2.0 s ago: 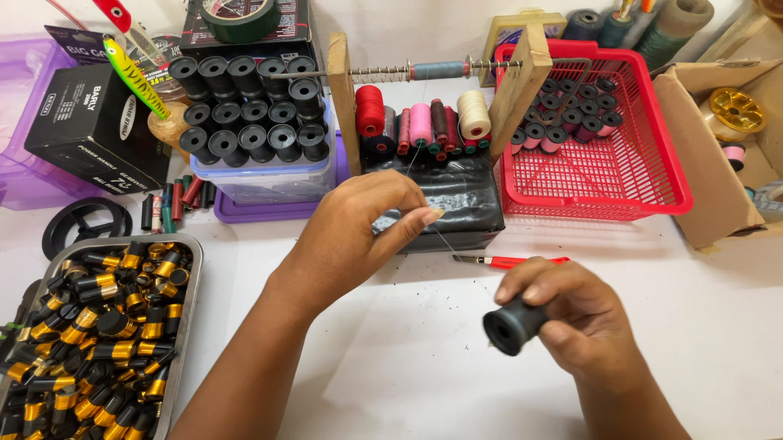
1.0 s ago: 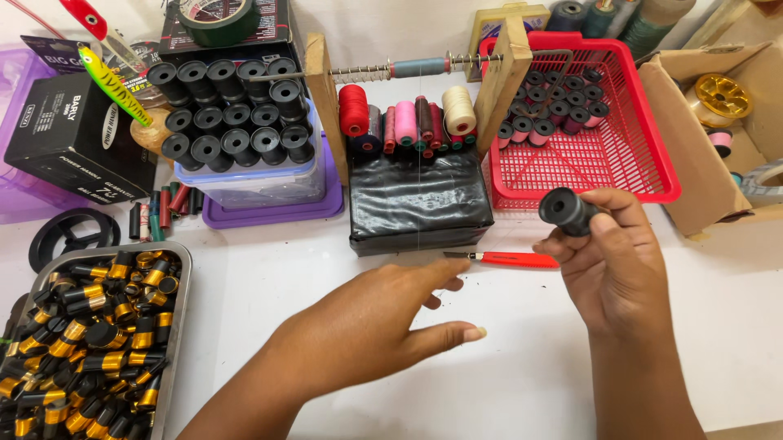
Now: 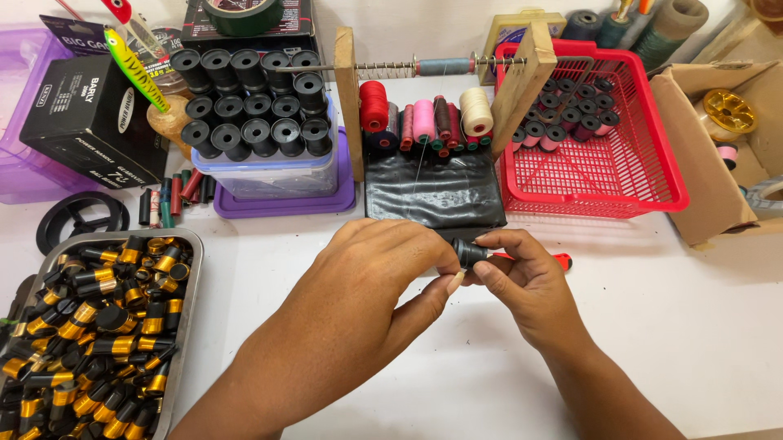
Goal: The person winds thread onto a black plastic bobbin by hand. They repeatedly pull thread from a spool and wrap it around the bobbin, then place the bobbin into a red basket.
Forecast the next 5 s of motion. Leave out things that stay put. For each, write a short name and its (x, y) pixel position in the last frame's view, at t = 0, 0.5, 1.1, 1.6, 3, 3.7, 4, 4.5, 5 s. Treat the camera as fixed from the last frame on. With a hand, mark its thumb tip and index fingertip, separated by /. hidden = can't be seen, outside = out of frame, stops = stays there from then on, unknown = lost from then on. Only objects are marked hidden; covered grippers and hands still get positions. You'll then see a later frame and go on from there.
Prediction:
black plastic bobbin: (469, 254) (468, 253) (463, 262) (456, 285) (572, 219) (494, 237) (469, 259) (464, 275) (482, 315)
thin blue-grey thread strand: (416, 183) (418, 184) (411, 173) (435, 240) (430, 227) (419, 219) (443, 242) (432, 232) (437, 240)
left hand: (459, 283)/(450, 285) (454, 293)/(447, 290) (443, 266)/(430, 266) (434, 217)/(420, 220) (485, 322)/(472, 299) (462, 289)/(453, 290) (436, 239)/(428, 245) (419, 199)/(412, 206) (415, 184)/(411, 189)
right hand: (480, 268)/(480, 244) (483, 255)/(478, 243) (471, 275)/(470, 252) (469, 301)/(466, 265) (600, 230)/(591, 211) (503, 255)/(509, 232) (482, 278)/(480, 252) (479, 293)/(476, 261) (500, 337)/(500, 307)

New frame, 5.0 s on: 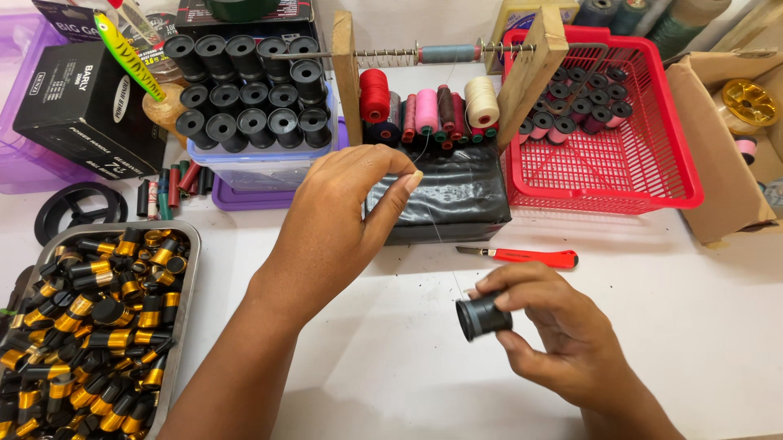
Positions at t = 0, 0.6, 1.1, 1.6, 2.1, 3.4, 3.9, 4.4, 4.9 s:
black plastic bobbin: (483, 315) (650, 311) (589, 223) (518, 231) (472, 264) (655, 244) (580, 213) (543, 204) (522, 212)
thin blue-grey thread strand: (438, 237) (442, 166) (431, 245) (423, 247) (422, 186) (420, 169) (429, 224) (424, 223) (419, 225)
left hand: (414, 179)/(411, 184) (453, 217)/(449, 219) (482, 344)/(456, 311) (467, 342)/(453, 331) (441, 271)/(436, 267) (465, 240)/(444, 235) (471, 327)/(459, 303) (471, 333)/(458, 304) (463, 338)/(454, 302)
right hand: (502, 337)/(502, 308) (686, 328)/(680, 280) (611, 237)/(612, 214) (539, 245)/(540, 225) (484, 284)/(486, 252) (685, 259)/(664, 218) (607, 226)/(596, 204) (566, 214)/(561, 201) (544, 221)/(536, 207)

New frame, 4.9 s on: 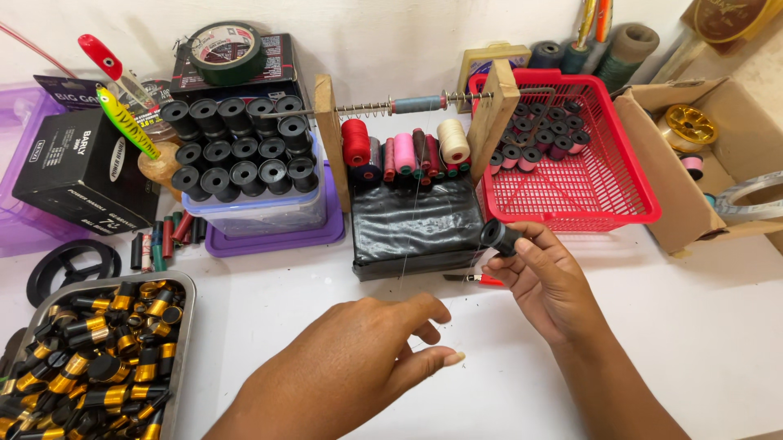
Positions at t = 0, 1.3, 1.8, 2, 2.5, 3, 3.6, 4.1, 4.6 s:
black plastic bobbin: (500, 237) (445, 173) (417, 226) (414, 240) (410, 251) (408, 268) (443, 271) (521, 156) (552, 140)
thin blue-grey thread strand: (405, 257) (410, 250) (340, 196) (361, 229) (352, 217) (357, 227) (387, 224) (445, 198) (457, 200)
left hand: (454, 360)/(443, 327) (388, 305)/(382, 303) (331, 258)/(336, 255) (307, 229)/(313, 227) (296, 197)/(304, 200) (312, 196)/(311, 201) (352, 189)/(351, 195) (416, 235)/(410, 244) (422, 245)/(410, 255)
right hand: (521, 244)/(513, 232) (463, 174)/(456, 157) (430, 236)/(425, 211) (429, 251)/(421, 225) (434, 263)/(419, 243) (430, 288)/(412, 258) (470, 289)/(446, 254) (562, 166)/(543, 138) (604, 130)/(563, 123)

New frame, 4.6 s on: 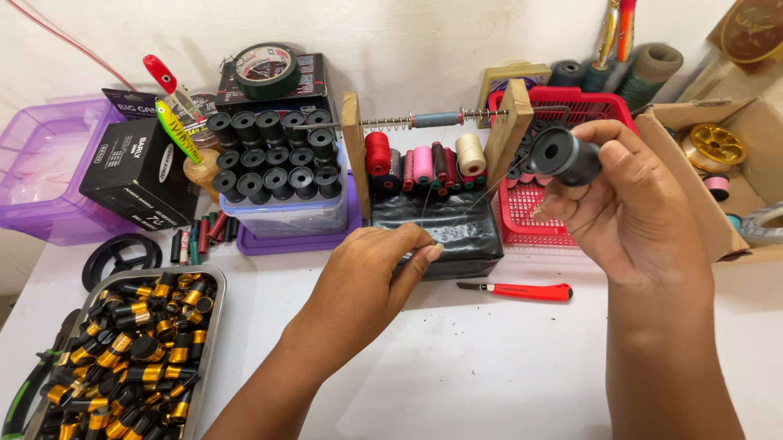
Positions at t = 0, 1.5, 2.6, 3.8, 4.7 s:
black plastic bobbin: (564, 156) (447, 297) (555, 203) (451, 282) (566, 224)
thin blue-grey thread strand: (471, 210) (409, 260) (475, 254) (417, 258) (430, 210)
left hand: (436, 251)/(424, 260) (383, 214)/(375, 219) (469, 323)/(460, 295) (395, 235)/(395, 232) (479, 310)/(475, 299)
right hand: (612, 148)/(576, 140) (467, 307)/(453, 286) (601, 203)/(568, 180) (469, 297)/(459, 271) (606, 234)/(585, 202)

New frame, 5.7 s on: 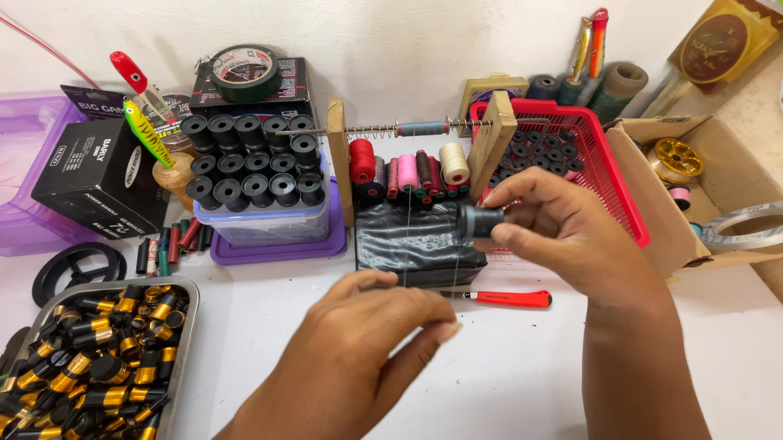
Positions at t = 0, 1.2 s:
black plastic bobbin: (481, 222) (452, 301)
thin blue-grey thread strand: (455, 275) (412, 266)
left hand: (447, 330)/(448, 322) (388, 232)/(388, 232)
right hand: (497, 230)/(488, 208) (471, 324)/(454, 289)

